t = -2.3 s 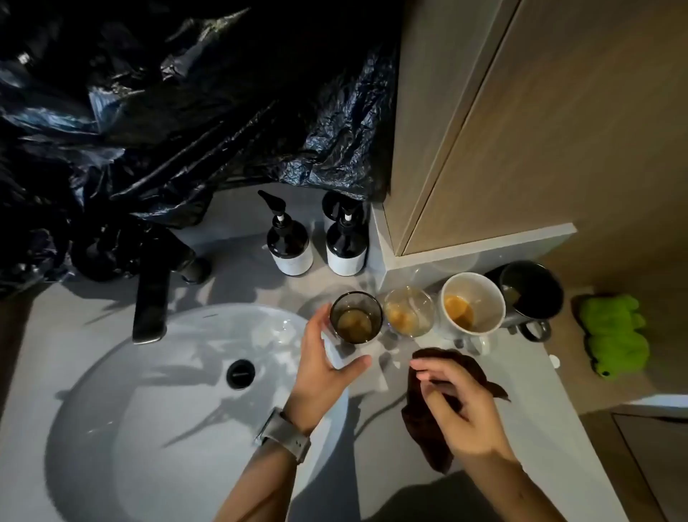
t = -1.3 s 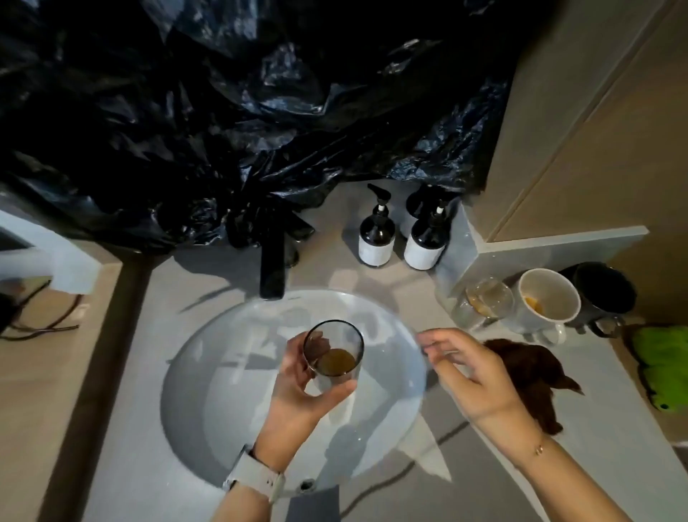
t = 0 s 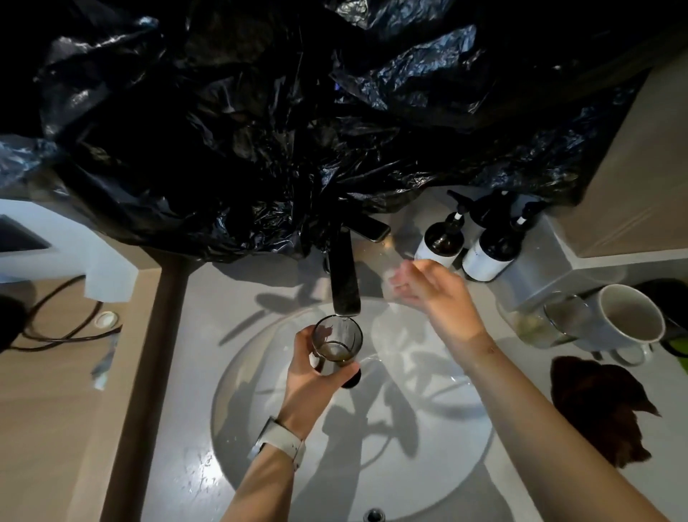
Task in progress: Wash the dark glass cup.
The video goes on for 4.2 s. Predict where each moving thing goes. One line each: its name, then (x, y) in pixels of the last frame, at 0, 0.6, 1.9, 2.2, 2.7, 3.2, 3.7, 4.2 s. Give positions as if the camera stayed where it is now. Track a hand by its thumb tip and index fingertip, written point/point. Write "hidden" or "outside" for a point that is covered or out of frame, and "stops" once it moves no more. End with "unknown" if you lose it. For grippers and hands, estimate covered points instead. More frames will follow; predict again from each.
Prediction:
dark glass cup: (335, 343) (345, 336) (334, 356) (326, 350) (338, 347) (331, 349) (338, 338) (351, 343)
brown cloth: (600, 407) (580, 393) (436, 372) (432, 361) (380, 349) (368, 341) (390, 325) (392, 344)
left hand: (356, 369)/(331, 334) (367, 363)/(339, 329) (346, 357)/(325, 351) (344, 350)/(313, 334) (329, 316)/(342, 333) (328, 319)/(341, 332) (323, 309)/(335, 326) (343, 312)/(354, 328)
right hand: (402, 267)/(392, 277) (555, 410)/(586, 392) (439, 344)/(427, 350) (434, 350)/(420, 340) (399, 365)/(366, 333) (366, 359)/(359, 332) (383, 334)/(393, 308) (365, 331)/(360, 341)

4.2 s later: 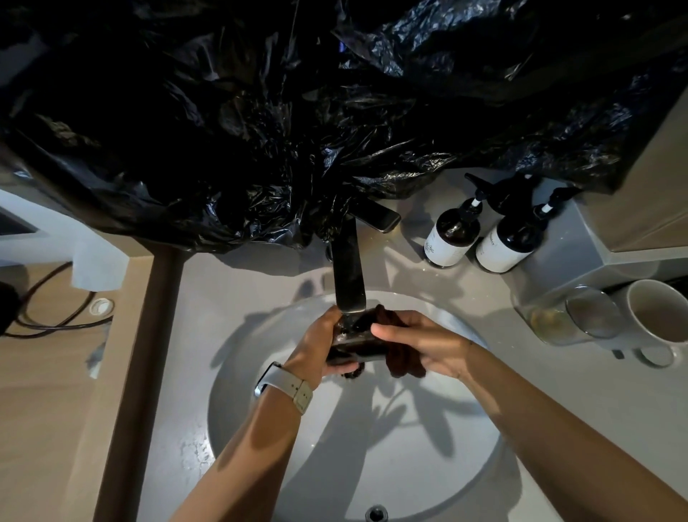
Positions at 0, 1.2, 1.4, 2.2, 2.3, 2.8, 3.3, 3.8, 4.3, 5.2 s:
dark glass cup: (355, 337) (332, 337) (333, 339) (337, 339) (335, 342) (346, 346) (331, 335) (337, 339) (336, 341) (327, 338)
brown cloth: (399, 343) (365, 348) (364, 353) (359, 353) (362, 357) (372, 356) (350, 345) (357, 346) (358, 349) (351, 350)
left hand: (346, 304)/(358, 321) (317, 312)/(325, 323) (323, 312)/(332, 321) (323, 301)/(340, 314) (328, 313)/(352, 321) (335, 309)/(356, 323) (321, 308)/(328, 316) (336, 319)/(338, 318) (331, 311)/(341, 316) (331, 304)/(335, 315)
right hand: (370, 327)/(364, 338) (377, 371)/(374, 310) (358, 368)/(359, 323) (343, 356)/(336, 340) (347, 375)/(339, 352) (354, 357)/(356, 351) (337, 318)/(330, 322) (338, 325)/(340, 334) (345, 335)/(340, 336) (335, 353)/(331, 341)

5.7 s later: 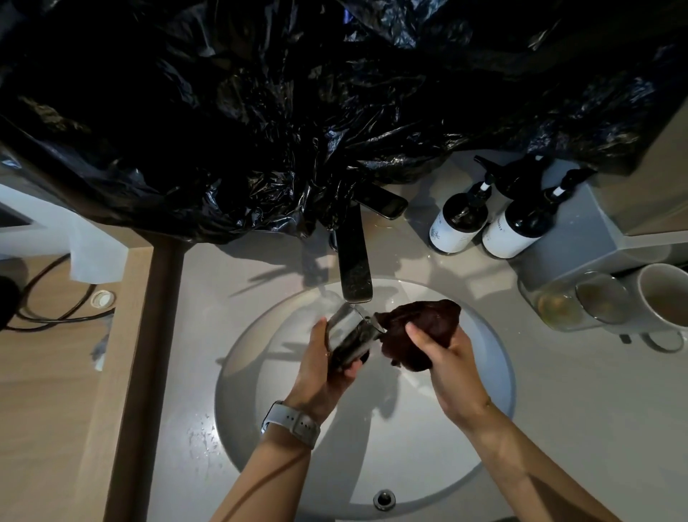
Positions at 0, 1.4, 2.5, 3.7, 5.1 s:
dark glass cup: (350, 336) (360, 319) (348, 328) (367, 334) (362, 343)
brown cloth: (417, 333) (384, 354) (389, 330) (407, 347) (386, 330)
left hand: (328, 317)/(357, 326) (341, 299)/(349, 297) (368, 348)/(356, 308) (369, 309)/(383, 314) (347, 312)/(378, 325)
right hand: (405, 326)/(406, 318) (380, 320)/(380, 316) (371, 326)/(366, 325) (390, 332)/(395, 307) (367, 310)/(362, 304)

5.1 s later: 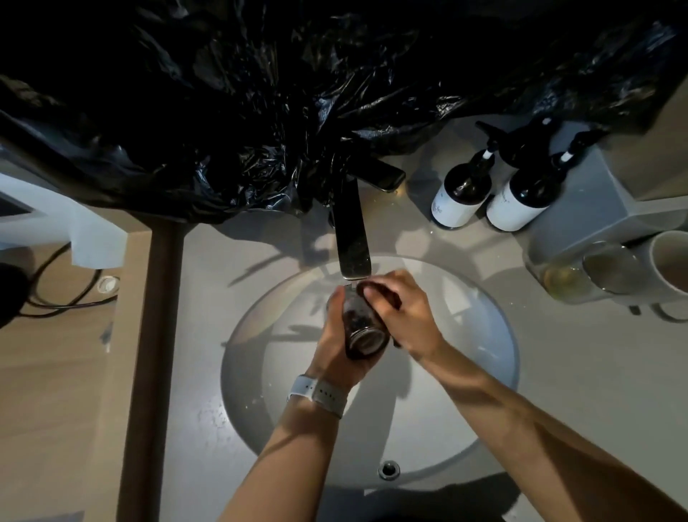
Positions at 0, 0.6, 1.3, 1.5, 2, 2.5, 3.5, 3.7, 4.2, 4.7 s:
dark glass cup: (363, 321) (345, 295) (350, 304) (351, 315) (342, 321) (349, 334) (342, 313) (348, 319) (343, 318) (361, 310)
brown cloth: (387, 307) (386, 349) (393, 325) (385, 316) (376, 319) (367, 339) (386, 320) (379, 308) (400, 340) (399, 337)
left hand: (347, 290)/(380, 302) (341, 268)/(357, 279) (325, 286)/(347, 296) (325, 293)/(352, 295) (323, 303)/(338, 309) (334, 315)/(349, 316) (319, 303)/(343, 300) (322, 313)/(345, 310) (323, 320)/(337, 320) (337, 281)/(363, 289)
right hand: (367, 288)/(363, 281) (366, 304)/(366, 306) (382, 298)/(377, 281) (372, 305)/(365, 280) (366, 301)/(358, 291) (344, 317)/(333, 312) (372, 295)/(366, 289) (369, 281)/(365, 279) (373, 313)/(375, 304) (357, 293)/(355, 300)

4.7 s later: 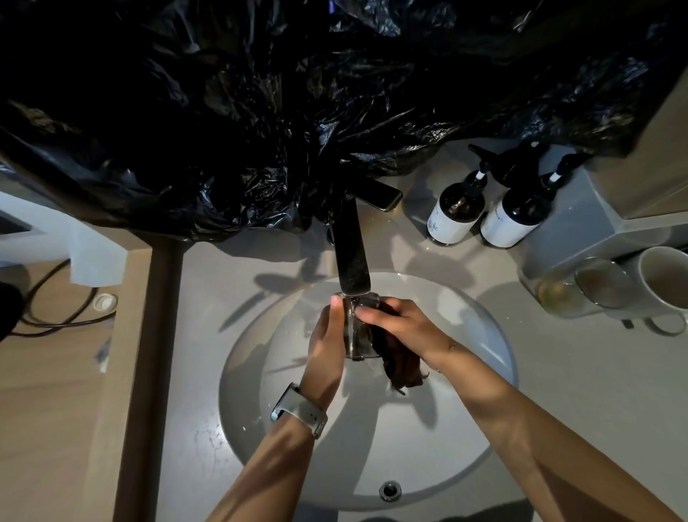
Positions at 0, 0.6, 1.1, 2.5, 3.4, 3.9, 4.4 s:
dark glass cup: (360, 326) (354, 340) (343, 345) (347, 332) (344, 327) (344, 330) (343, 319)
brown cloth: (399, 353) (366, 315) (365, 340) (372, 326) (381, 343) (383, 346) (386, 375)
left hand: (336, 297)/(362, 305) (335, 312)/(365, 319) (331, 314)/(359, 320) (328, 303)/(363, 302) (333, 295)/(363, 301) (332, 300)/(357, 305) (334, 300)/(355, 302)
right hand: (356, 309)/(355, 316) (343, 304)/(340, 295) (339, 325)/(337, 316) (353, 299)/(356, 296) (369, 302)/(368, 303) (363, 309)/(363, 309) (360, 330)/(360, 338)

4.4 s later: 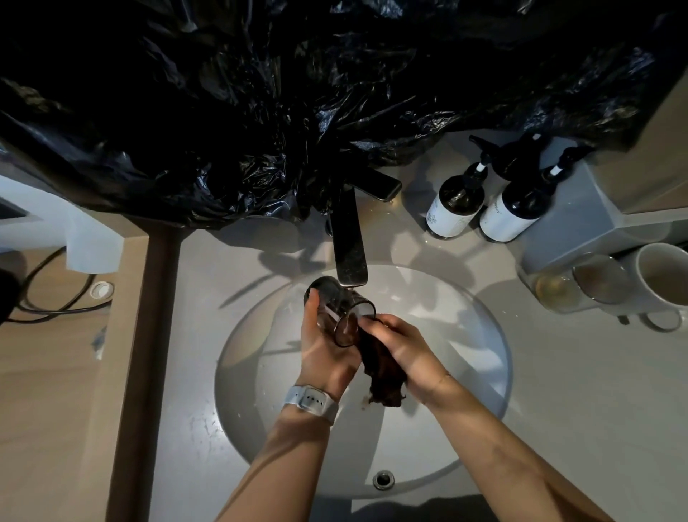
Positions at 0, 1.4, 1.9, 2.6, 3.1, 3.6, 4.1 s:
dark glass cup: (340, 310) (340, 308) (330, 321) (360, 320) (345, 325) (346, 319) (353, 325)
brown cloth: (382, 366) (406, 324) (367, 320) (388, 329) (387, 338) (383, 332) (377, 337)
left hand: (331, 291)/(352, 294) (328, 296)/(354, 302) (313, 302)/(337, 306) (347, 289)/(348, 293) (325, 296)/(345, 305) (333, 297)/(331, 304) (330, 299)/(348, 308)
right hand: (357, 321)/(357, 330) (409, 311)/(400, 289) (362, 309)/(350, 289) (352, 314)/(338, 312) (383, 330)/(366, 322) (370, 300)/(361, 310) (356, 348)/(349, 315)

